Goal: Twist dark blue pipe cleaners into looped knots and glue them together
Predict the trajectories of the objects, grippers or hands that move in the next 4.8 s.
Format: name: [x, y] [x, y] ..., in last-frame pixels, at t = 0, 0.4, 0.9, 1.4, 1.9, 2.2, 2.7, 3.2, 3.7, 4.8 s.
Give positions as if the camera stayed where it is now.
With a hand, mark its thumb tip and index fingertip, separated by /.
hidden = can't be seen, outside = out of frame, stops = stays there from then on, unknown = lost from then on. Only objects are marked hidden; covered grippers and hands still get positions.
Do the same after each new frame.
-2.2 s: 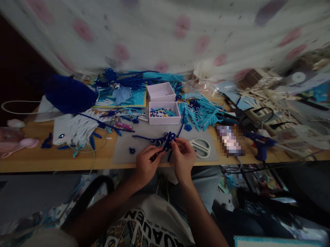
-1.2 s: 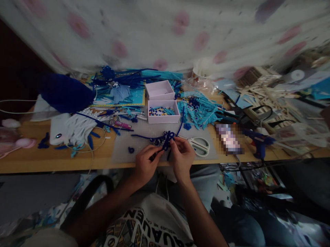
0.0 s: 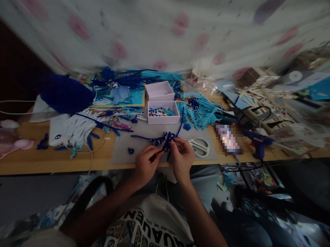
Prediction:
right hand: [172, 141]/[174, 140] [172, 141]/[174, 140] [172, 141]/[174, 140] [172, 142]/[174, 140] [173, 141]/[174, 141] [173, 142]/[174, 141] [176, 142]/[175, 141] [170, 144]/[173, 141] [167, 144]/[173, 141] [165, 146]/[172, 140]

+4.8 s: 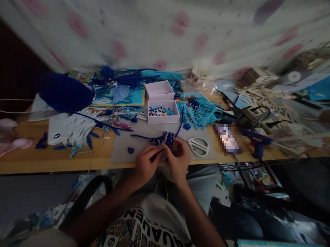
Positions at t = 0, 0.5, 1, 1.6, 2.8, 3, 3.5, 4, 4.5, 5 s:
dark blue looped pipe cleaner knot: [169, 141] [169, 141] [169, 142] [169, 142] [168, 142] [168, 142] [169, 142] [169, 142] [167, 134] [161, 143]
left hand: [162, 152]/[165, 150] [162, 152]/[165, 150] [162, 152]/[165, 150] [162, 152]/[164, 149] [161, 153]/[164, 150] [161, 153]/[165, 150] [160, 153]/[165, 148] [160, 152]/[165, 146] [158, 142]/[163, 138] [151, 150]/[159, 146]
right hand: [165, 145]/[172, 140] [166, 144]/[172, 141] [177, 142]/[174, 140] [192, 146]/[186, 143] [170, 142]/[173, 141] [170, 142]/[173, 141] [172, 143]/[174, 141] [172, 142]/[175, 141] [170, 135]/[174, 129] [164, 143]/[170, 138]

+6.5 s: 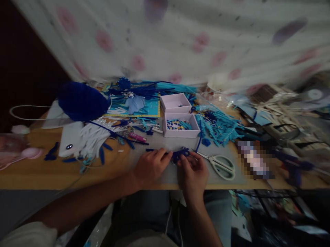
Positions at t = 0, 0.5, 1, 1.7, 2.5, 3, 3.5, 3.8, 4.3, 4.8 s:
dark blue looped pipe cleaner knot: [179, 155] [179, 154] [179, 155] [181, 155] [182, 155] [183, 157] [182, 160] stops
left hand: [166, 157]/[171, 153] [163, 153]/[171, 150] [165, 155]/[172, 152] [169, 157]/[175, 155] [169, 158]/[177, 156] [176, 161]/[181, 153] [179, 159]/[181, 158] [181, 160]/[181, 160] stops
right hand: [182, 155]/[190, 153] [192, 154]/[190, 151] [186, 153]/[188, 150] [187, 153]/[190, 151] [188, 154]/[190, 151] [189, 155]/[191, 151] [187, 158]/[189, 154] [186, 159]/[189, 155] [182, 160]/[189, 156] [182, 158]/[187, 155]

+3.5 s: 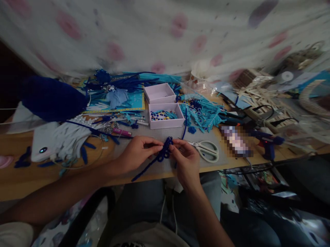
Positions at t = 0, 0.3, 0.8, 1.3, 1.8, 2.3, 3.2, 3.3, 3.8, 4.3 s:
left hand: [163, 148]/[165, 147] [164, 149]/[165, 148] [163, 150]/[164, 150] [163, 150]/[164, 149] [163, 147]/[165, 150] [163, 144]/[164, 145] [164, 146]/[163, 146] [165, 146]/[163, 146] [163, 148]/[165, 143] [118, 149]/[116, 162]

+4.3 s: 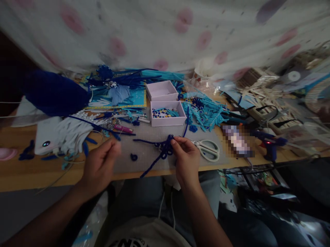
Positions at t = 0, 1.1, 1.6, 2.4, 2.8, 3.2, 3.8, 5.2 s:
dark blue looped pipe cleaner knot: [166, 147] [160, 147] [159, 148] [158, 151] [156, 153] [157, 152] [158, 151] [159, 154]
left hand: [120, 145]/[117, 157] [131, 152]/[133, 154] [151, 148]/[158, 149] [136, 156]/[138, 154] [144, 158]/[154, 149] [154, 163]/[157, 152] [158, 162]/[159, 151] [159, 161]/[159, 154]
right hand: [172, 139]/[174, 138] [165, 138]/[168, 136] [164, 140]/[166, 139] [162, 141]/[164, 139] [160, 143]/[162, 141] [161, 144]/[163, 142] [163, 145]/[165, 145] [165, 148]/[169, 148]

